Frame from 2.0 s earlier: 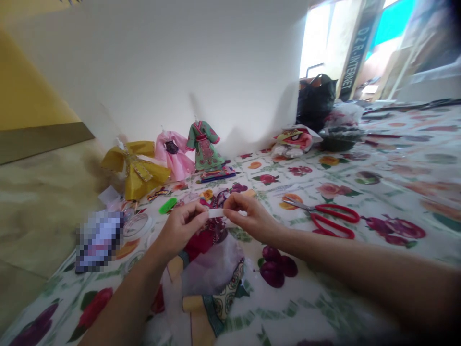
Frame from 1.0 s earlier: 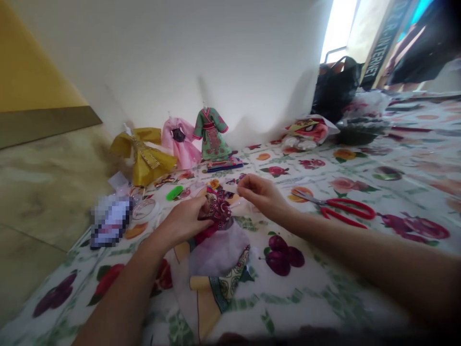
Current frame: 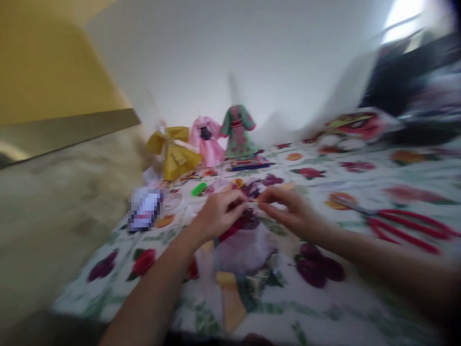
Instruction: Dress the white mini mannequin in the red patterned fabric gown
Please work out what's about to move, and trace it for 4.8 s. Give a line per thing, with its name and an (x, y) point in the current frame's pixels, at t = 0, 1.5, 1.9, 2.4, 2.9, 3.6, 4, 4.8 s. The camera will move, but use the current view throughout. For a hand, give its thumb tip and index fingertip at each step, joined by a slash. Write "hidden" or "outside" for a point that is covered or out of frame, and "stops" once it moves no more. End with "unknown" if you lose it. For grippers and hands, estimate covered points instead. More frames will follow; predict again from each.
red patterned fabric gown: (243, 245) (249, 228) (245, 233) (239, 237) (241, 238) (245, 234) (244, 234) (243, 237)
left hand: (246, 205)/(246, 209) (233, 199)/(232, 198) (231, 203)/(227, 204) (224, 211)/(221, 214) (216, 203)/(218, 206) (237, 207)/(239, 206) (236, 212)/(242, 215) (236, 219)/(234, 212)
right hand: (258, 204)/(259, 210) (389, 110)/(388, 108) (265, 191)/(256, 192) (245, 201)/(244, 202) (248, 198)/(246, 199) (250, 188)/(244, 188) (254, 199)/(248, 205) (261, 207)/(251, 208)

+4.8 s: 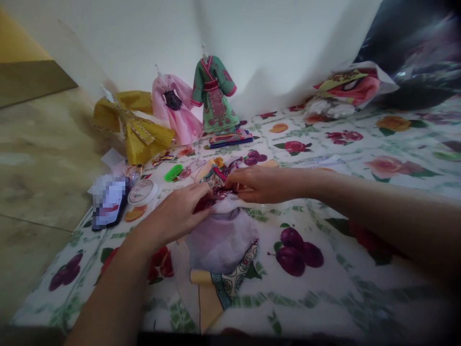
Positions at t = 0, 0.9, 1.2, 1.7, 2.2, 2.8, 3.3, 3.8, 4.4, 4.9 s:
red patterned fabric gown: (219, 236) (220, 236) (220, 235) (220, 236) (218, 235) (218, 236) (212, 218) (208, 216) (221, 226) (215, 228)
left hand: (214, 209)/(212, 201) (214, 207)/(218, 204) (213, 202)/(215, 195) (204, 212)/(206, 206) unknown
right hand: (243, 194)/(231, 195) (244, 193)/(231, 196) (242, 196)/(225, 198) (243, 196)/(227, 198) (243, 195)/(228, 198) (244, 191)/(230, 190) (275, 253)/(275, 261) (264, 235)/(254, 241) (279, 249)/(267, 256) (279, 238)/(265, 243)

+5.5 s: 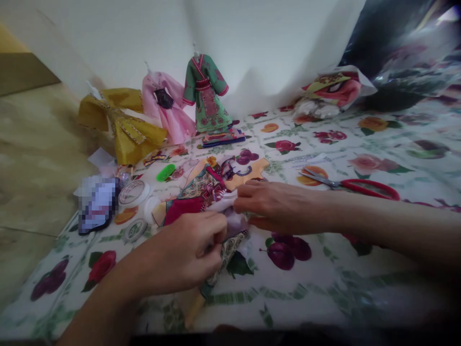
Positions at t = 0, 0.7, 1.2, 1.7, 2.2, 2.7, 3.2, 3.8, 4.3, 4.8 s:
red patterned fabric gown: (209, 211) (208, 205) (208, 212) (211, 224) (209, 230) (210, 235) (208, 229) (209, 226) (206, 220) (204, 220)
left hand: (212, 249)/(213, 252) (225, 233)/(228, 228) (212, 239)/(216, 247) (210, 231)/(214, 235) (219, 227)/(216, 235) (215, 224)/(207, 231) (212, 214)/(204, 224) (210, 209)/(200, 221) (207, 207)/(196, 219) (205, 208)/(205, 218)
right hand: (255, 216)/(247, 217) (246, 216)/(241, 219) (246, 216)/(237, 217) (239, 212)/(236, 216) (244, 212)/(241, 215) (233, 208)/(231, 209) (235, 206)/(233, 205) (235, 199)/(235, 202) (233, 198)/(234, 200) (230, 198)/(223, 195)

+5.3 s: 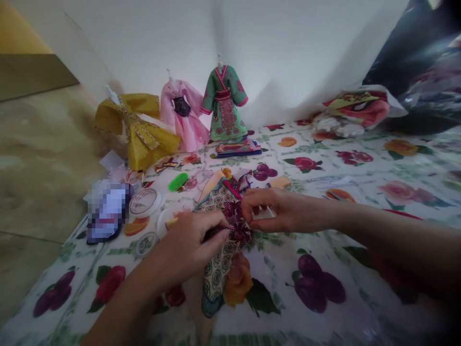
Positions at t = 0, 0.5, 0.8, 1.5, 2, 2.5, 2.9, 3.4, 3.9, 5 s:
red patterned fabric gown: (225, 246) (226, 248) (225, 239) (222, 234) (222, 232) (221, 232) (221, 232) (223, 231) (222, 232) (218, 234)
left hand: (227, 231)/(229, 239) (230, 233)/(233, 242) (225, 228)/(220, 239) (220, 221)/(214, 232) (217, 220)/(214, 230) (217, 219)/(213, 229) (217, 219)/(212, 227) (218, 218)/(213, 227) (218, 219)/(213, 227) (226, 211)/(218, 217)
right hand: (255, 227)/(257, 228) (252, 227)/(244, 225) (254, 222)/(254, 222) (248, 218)/(251, 221) (245, 213)/(249, 219) (246, 214)/(248, 217) (247, 214)/(247, 216) (244, 210)/(247, 205) (238, 211)/(244, 208) (243, 221)/(229, 221)

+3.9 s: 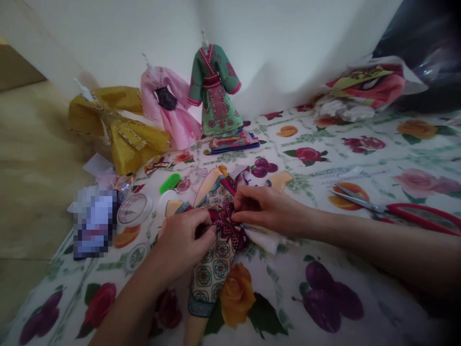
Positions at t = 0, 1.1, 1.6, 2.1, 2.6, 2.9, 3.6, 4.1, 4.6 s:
left hand: (213, 227)/(208, 236) (221, 217)/(213, 224) (224, 217)/(212, 226) (222, 215)/(211, 225) (224, 220)/(211, 227) (221, 216)/(209, 228) (223, 214)/(208, 230) (229, 223)/(209, 231) (217, 217)/(208, 227)
right hand: (235, 217)/(241, 213) (240, 231)/(225, 230) (240, 216)/(239, 214) (236, 220)/(241, 216) (235, 217)/(243, 214) (236, 215)/(243, 215) (233, 212)/(244, 213) (239, 218)/(243, 214) (273, 260)/(274, 230)

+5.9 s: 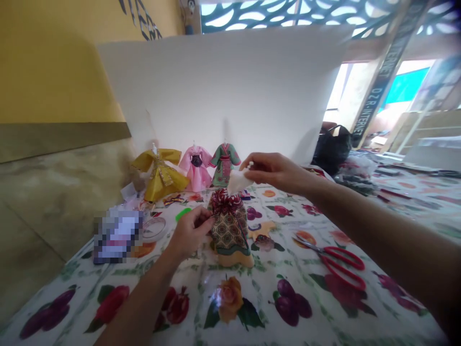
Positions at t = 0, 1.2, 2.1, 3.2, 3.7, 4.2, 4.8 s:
red patterned fabric gown: (230, 229) (230, 259) (220, 259) (220, 234) (222, 236) (224, 236) (234, 213)
white mini mannequin: (238, 182) (230, 194) (223, 196) (215, 186) (215, 186) (219, 192) (232, 163)
left hand: (216, 219)/(211, 222) (218, 220)/(217, 221) (204, 211)/(205, 207) (205, 212)/(202, 212) (204, 210)/(203, 207) (208, 214)/(208, 211) (198, 206)/(197, 202)
right hand: (244, 175)/(243, 175) (225, 176)/(234, 179) (207, 176)/(231, 175) (244, 223)/(243, 218) (251, 203)/(246, 198) (214, 176)/(215, 172) (226, 143)/(232, 150)

